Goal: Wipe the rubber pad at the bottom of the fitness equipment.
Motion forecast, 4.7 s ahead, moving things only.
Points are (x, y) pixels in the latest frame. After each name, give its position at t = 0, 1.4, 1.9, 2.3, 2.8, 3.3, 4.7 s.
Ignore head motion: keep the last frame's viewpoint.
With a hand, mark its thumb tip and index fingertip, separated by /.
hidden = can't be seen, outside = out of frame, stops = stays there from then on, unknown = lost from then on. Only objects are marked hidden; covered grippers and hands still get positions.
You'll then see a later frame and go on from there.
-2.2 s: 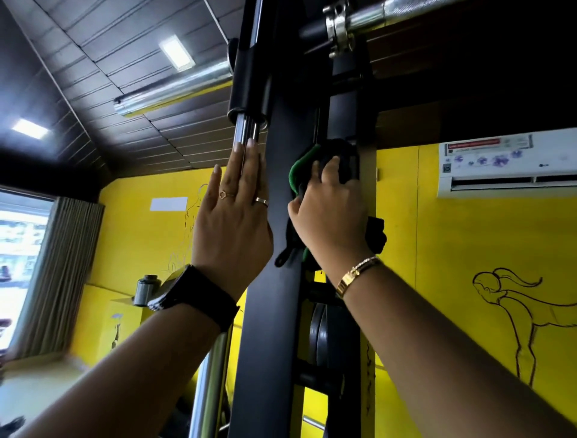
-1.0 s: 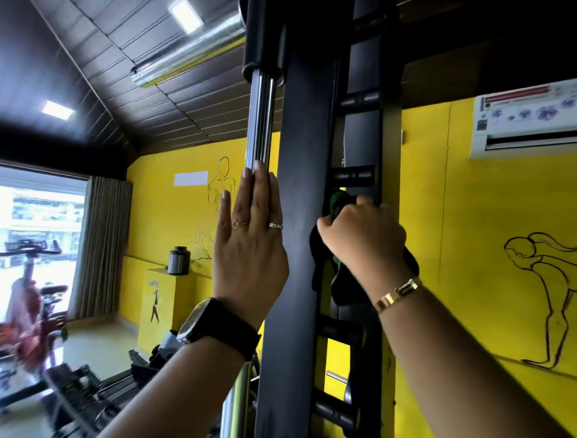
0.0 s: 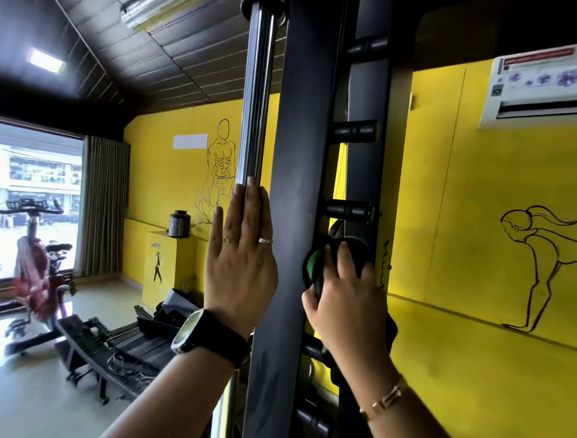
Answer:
green and dark grey cleaning cloth: (338, 275) (333, 405) (336, 420) (330, 402) outside outside outside
left hand: (255, 240)/(254, 185) (254, 332)/(249, 295) (250, 338)/(247, 299) (251, 346)/(246, 310) (249, 404)/(255, 361) (244, 421)/(253, 385) outside
right hand: (312, 290)/(333, 265) outside/(317, 405) outside/(315, 408) outside/(320, 410) outside outside outside

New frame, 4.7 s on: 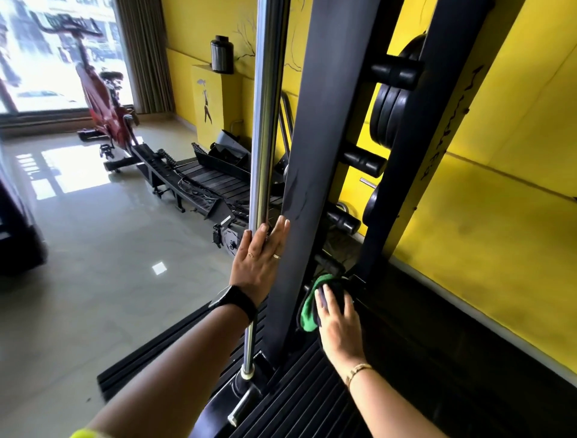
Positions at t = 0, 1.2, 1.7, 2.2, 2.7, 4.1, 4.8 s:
green and dark grey cleaning cloth: (322, 300) (314, 329) (321, 331) (293, 321) (308, 318) (285, 367) (281, 379)
left hand: (269, 244)/(284, 222) (296, 287)/(326, 271) (333, 274)/(357, 262) (317, 297)/(334, 281) (313, 302)/(326, 290) (286, 366)/(291, 344) (283, 365)/(289, 345)
right hand: (327, 329)/(319, 303) (335, 317)/(335, 310) (323, 328)/(332, 312) (302, 311)/(306, 299) (305, 312)/(308, 315) (290, 370)/(286, 369) (283, 379)/(277, 377)

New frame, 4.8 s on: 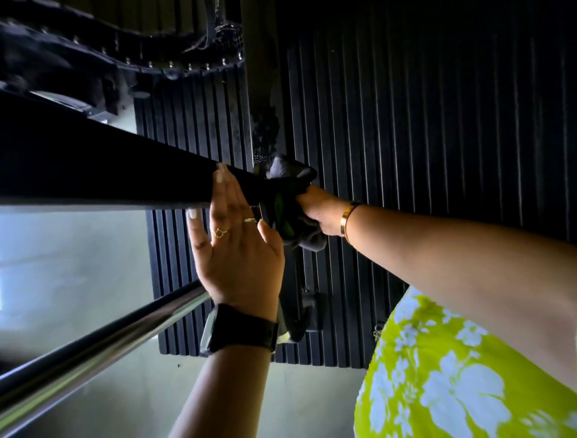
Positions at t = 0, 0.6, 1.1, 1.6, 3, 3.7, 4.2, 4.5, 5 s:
green and dark grey cleaning cloth: (287, 204) (224, 199) hidden hidden hidden hidden hidden hidden hidden
left hand: (254, 214)/(218, 170) (130, 230)/outside unknown
right hand: (290, 201)/(280, 207) (218, 184)/(188, 154) unknown

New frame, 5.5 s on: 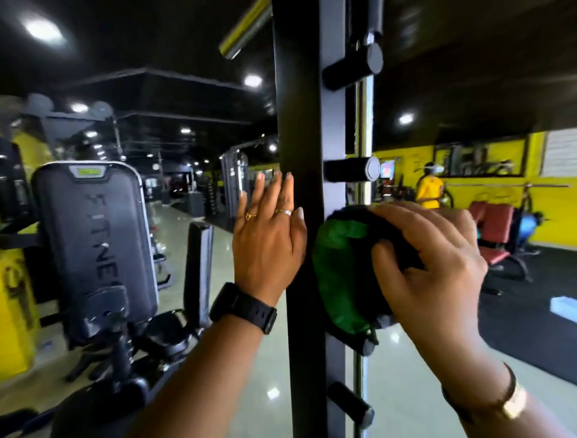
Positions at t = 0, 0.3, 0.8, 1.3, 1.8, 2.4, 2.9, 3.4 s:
green and dark grey cleaning cloth: (365, 269) (373, 89) outside outside outside outside (326, 156) (325, 194)
left hand: (297, 205)/(285, 172) (288, 126)/(277, 96) (284, 64)/(272, 34) (280, 80)/(275, 54) (286, 95)/(278, 59) (257, 105)/(271, 84) (280, 83)/(294, 49) (286, 102)/(289, 58)
right hand: (389, 232)/(375, 203) (405, 33)/outside outside (267, 11)/outside outside (269, 35)/outside (296, 203)/(289, 167) (302, 236)/(290, 194)

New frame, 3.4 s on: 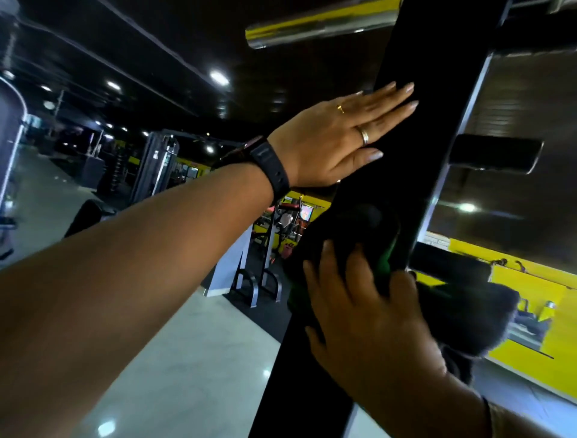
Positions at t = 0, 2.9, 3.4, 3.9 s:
green and dark grey cleaning cloth: (383, 275) hidden hidden outside

